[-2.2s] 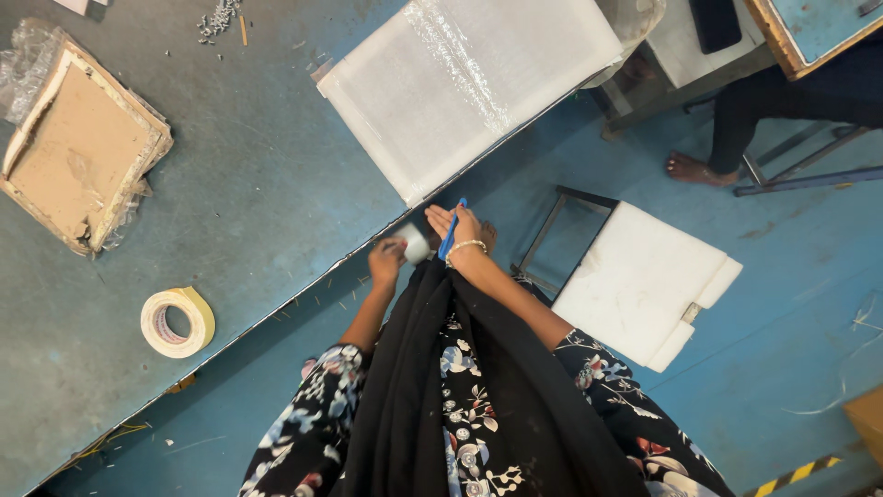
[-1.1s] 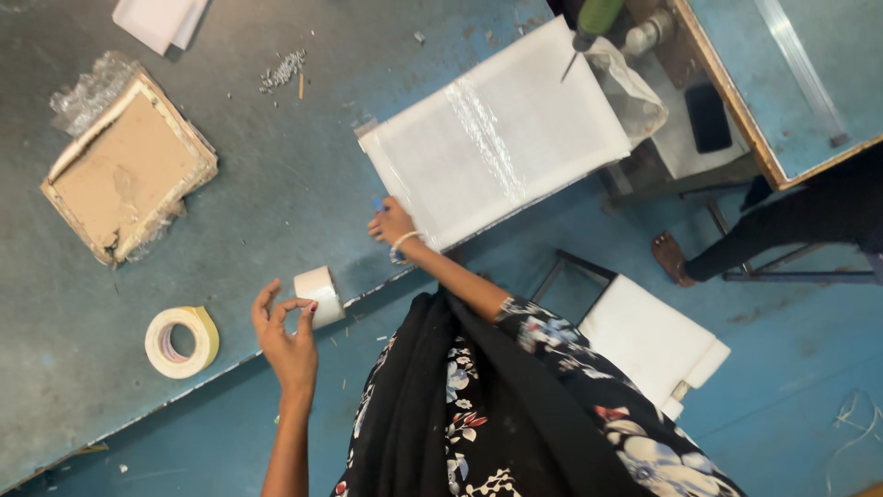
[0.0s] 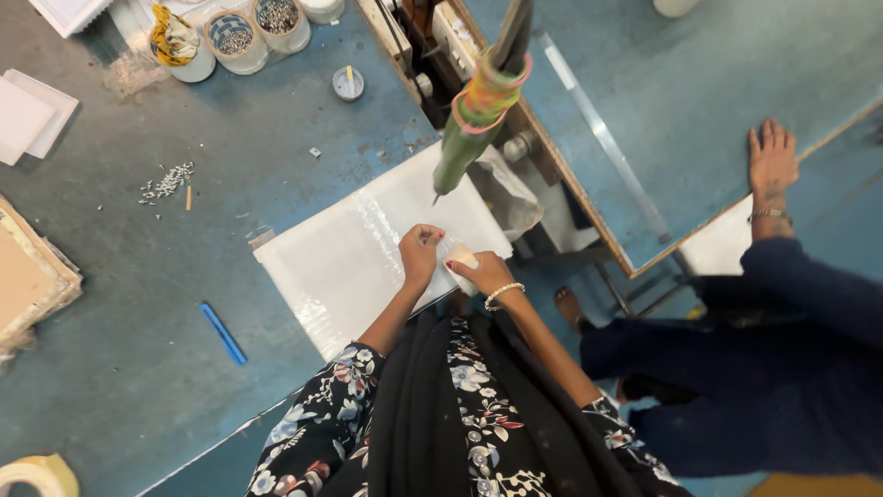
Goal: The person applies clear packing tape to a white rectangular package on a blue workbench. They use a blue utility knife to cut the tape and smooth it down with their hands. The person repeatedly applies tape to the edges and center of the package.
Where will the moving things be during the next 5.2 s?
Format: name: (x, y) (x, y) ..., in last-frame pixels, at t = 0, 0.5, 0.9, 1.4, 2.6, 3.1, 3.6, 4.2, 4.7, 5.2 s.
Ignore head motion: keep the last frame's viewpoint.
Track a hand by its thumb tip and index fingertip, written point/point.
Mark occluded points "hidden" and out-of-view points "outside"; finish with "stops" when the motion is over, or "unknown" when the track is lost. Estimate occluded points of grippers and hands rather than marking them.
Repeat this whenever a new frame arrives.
roll of clear packing tape: (462, 260) (471, 214) (483, 178) (471, 184) (472, 190) (462, 192) (466, 189) (484, 206) (521, 260) (513, 269)
left hand: (438, 233)/(438, 234) (429, 179)/(428, 179) (427, 142)/(425, 145) (423, 133)/(421, 137) (429, 165)/(441, 150) (428, 153)/(434, 139) (424, 170)/(438, 144) (422, 178)/(445, 144) stops
right hand: (449, 266)/(461, 271) (464, 203)/(474, 215) (472, 171)/(478, 186) (461, 168)/(470, 187) (461, 172)/(473, 190) (451, 174)/(468, 183) (453, 167)/(469, 182) (474, 192)/(480, 210) (513, 240)/(516, 264) (511, 251)/(512, 274)

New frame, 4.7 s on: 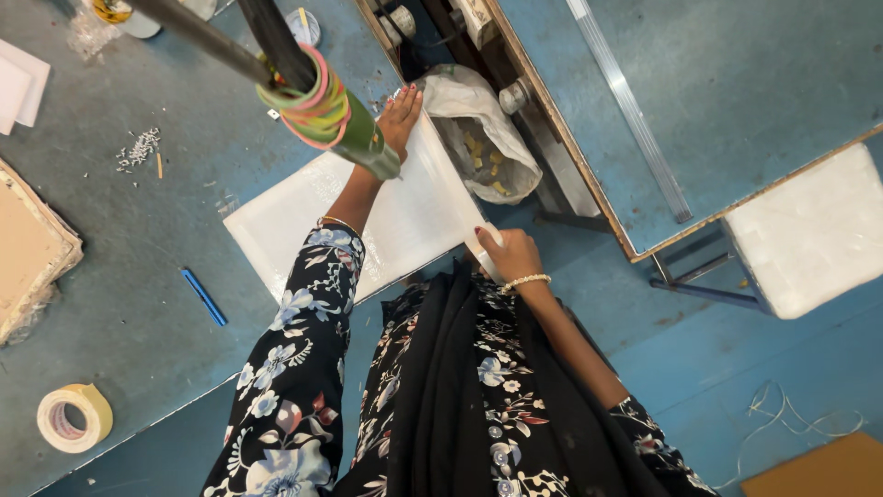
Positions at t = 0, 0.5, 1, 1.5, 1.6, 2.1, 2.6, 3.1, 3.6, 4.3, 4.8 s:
left hand: (397, 133)/(419, 92) (396, 135)/(418, 91) (394, 132)/(417, 93) (452, 185)/(436, 141) (461, 206)/(448, 161) (464, 206)/(462, 177) (448, 156)/(446, 149) (398, 122)/(401, 94) (421, 128)/(402, 92) (472, 256)/(481, 246) (463, 257)/(470, 254)
right hand: (477, 229)/(483, 254) (481, 237)/(483, 259) (478, 236)/(485, 251) (477, 237)/(485, 249) (477, 237)/(485, 249) (476, 240)/(484, 255) (474, 239)/(481, 256) (474, 237)/(481, 256) (478, 244)/(479, 248) (475, 256)/(473, 247) (355, 304)/(367, 296)

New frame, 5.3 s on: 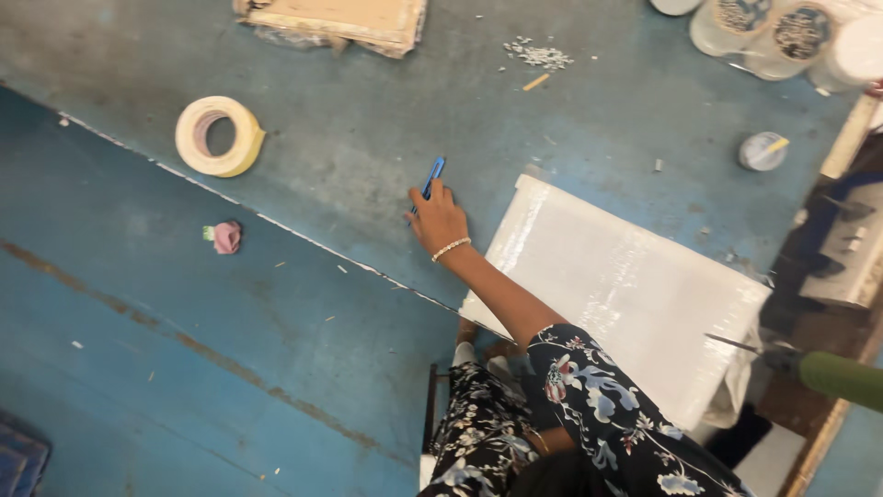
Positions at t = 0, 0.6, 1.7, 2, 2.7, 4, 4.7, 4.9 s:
roll of clear packing tape: hidden (642, 394) (634, 383) (632, 384) (629, 380) (565, 412) (549, 382) (500, 298)
blue utility knife: (429, 184) (537, 262) (618, 382) (631, 393) (658, 397) (646, 416) (730, 456) (664, 391)
left hand: (598, 343)/(601, 344) (632, 372)/(631, 369) (623, 370)/(616, 363) (627, 374)/(619, 364) (625, 370)/(618, 367) (560, 413)/(559, 409) (551, 378)/(547, 371) (496, 298)/(495, 289)
right hand: (410, 207)/(414, 185) (543, 287)/(543, 289) (633, 402)/(620, 400) (639, 410)/(627, 407) (659, 405)/(645, 400) (663, 411)/(654, 404) (724, 434)/(715, 426) (650, 377)/(649, 378)

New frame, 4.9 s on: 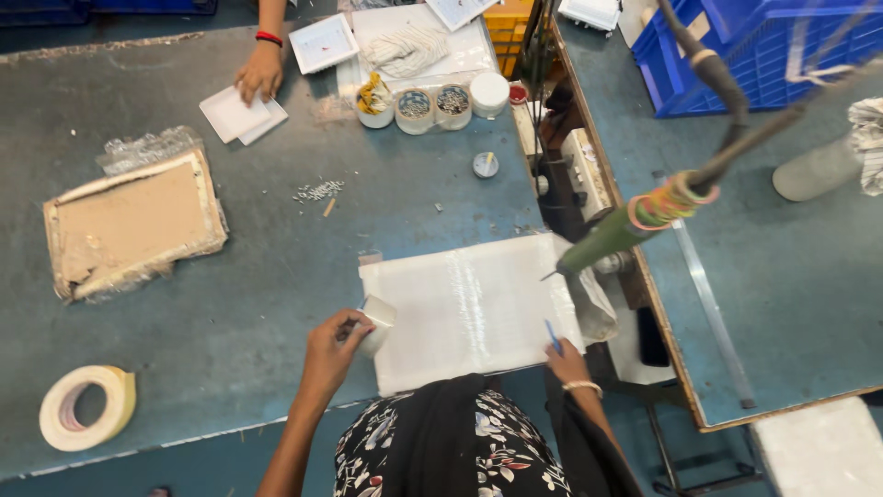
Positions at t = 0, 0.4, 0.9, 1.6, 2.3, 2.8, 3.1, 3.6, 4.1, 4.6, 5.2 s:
roll of clear packing tape: (374, 326) (239, 301) (258, 315) (419, 301) (426, 271) (427, 266) (429, 266) (428, 265) (433, 262) (476, 250) (520, 243)
blue utility knife: (555, 340) (324, 310) (286, 322) stops
left hand: (370, 327)/(368, 323) (235, 306)/(231, 302) (243, 309)/(240, 305) (363, 268)/(360, 270) (352, 283)/(351, 289) (357, 284)/(358, 290) (359, 283)/(344, 295) (395, 275)/(372, 265) (390, 277)/(369, 262) (392, 284)/(371, 260) (395, 283)/(374, 258)
right hand: (543, 339)/(546, 341) (333, 314)/(330, 302) (314, 322)/(301, 301) (412, 308)/(427, 307) (398, 263)/(421, 255) (402, 259)/(422, 252) (405, 258)/(425, 253) (405, 259)/(427, 251) (413, 266)/(434, 257) (459, 251)/(482, 242) (507, 235)/(523, 235)

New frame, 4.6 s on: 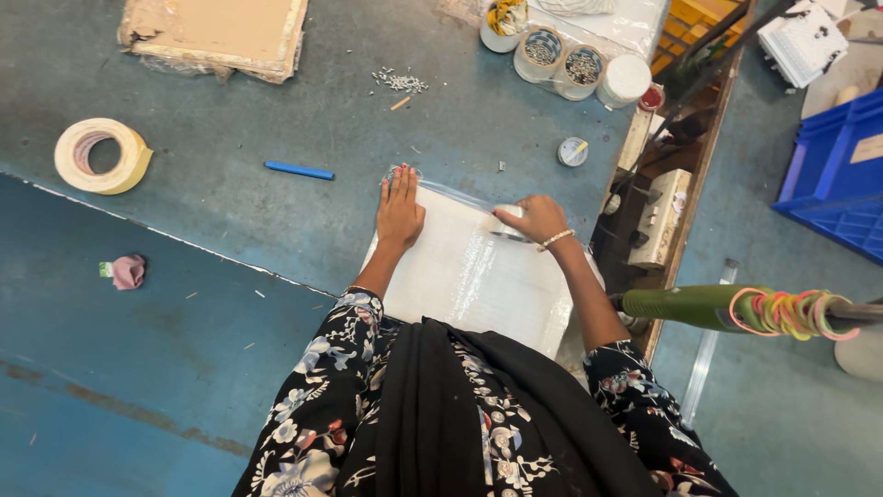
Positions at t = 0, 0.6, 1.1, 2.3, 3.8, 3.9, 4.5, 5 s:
roll of clear packing tape: (512, 224) (558, 242) (564, 248) (595, 259) (609, 271) (608, 272) (597, 274) (596, 274)
left hand: (416, 204)/(410, 170) (419, 205)/(413, 170) (420, 208)/(416, 173) (479, 238)/(451, 201) (505, 253)/(486, 212) (506, 253)/(486, 211) (573, 286)/(557, 240) (484, 244)/(482, 216)
right hand: (497, 214)/(522, 220) (550, 228)/(563, 237) (556, 234)/(573, 246) (587, 242)/(607, 255) (597, 257)/(614, 268) (596, 257)/(610, 267) (588, 259)/(596, 265) (587, 258)/(597, 267)

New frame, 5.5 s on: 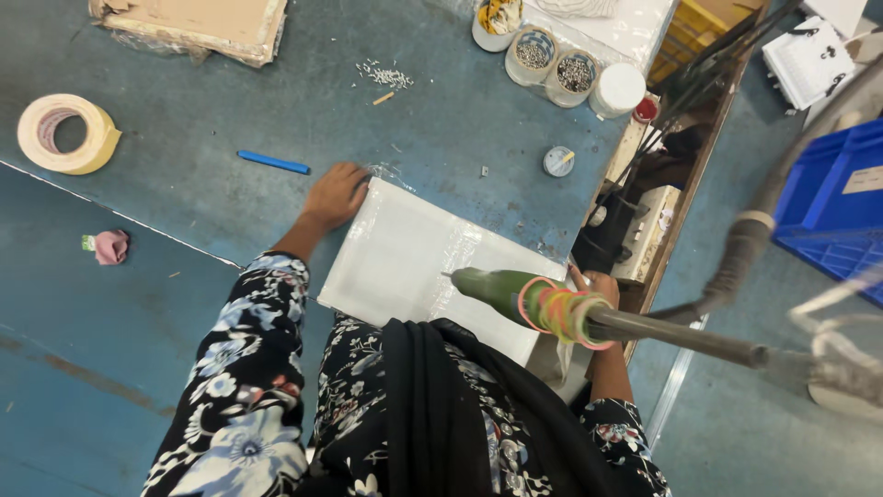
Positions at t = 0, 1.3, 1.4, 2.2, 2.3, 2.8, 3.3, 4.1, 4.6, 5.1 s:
roll of clear packing tape: (579, 283) (561, 293) (562, 293) (555, 271) (555, 271) (555, 271) (555, 271) (555, 244) (535, 260) (529, 261)
blue utility knife: (273, 162) (273, 162) (273, 162) (273, 162) (273, 162) (287, 149) (385, 257) (532, 262) (510, 233) (494, 236)
left hand: (367, 187)/(367, 173) (449, 235)/(430, 193) (490, 268)/(480, 222) (486, 312)/(502, 283) (461, 304)/(477, 275) (440, 283)/(456, 257) (462, 261)/(476, 255) (535, 243)/(532, 242) (520, 252)/(514, 255) (512, 258)/(513, 264)
right hand: (570, 268)/(582, 293) (561, 260)/(568, 281) (563, 260)/(569, 282) (493, 362)/(497, 365) (460, 334)/(466, 340) (279, 143)/(276, 132) (416, 281)/(413, 263) (571, 281)/(565, 276) (562, 255)/(558, 253) (552, 254)/(552, 260)

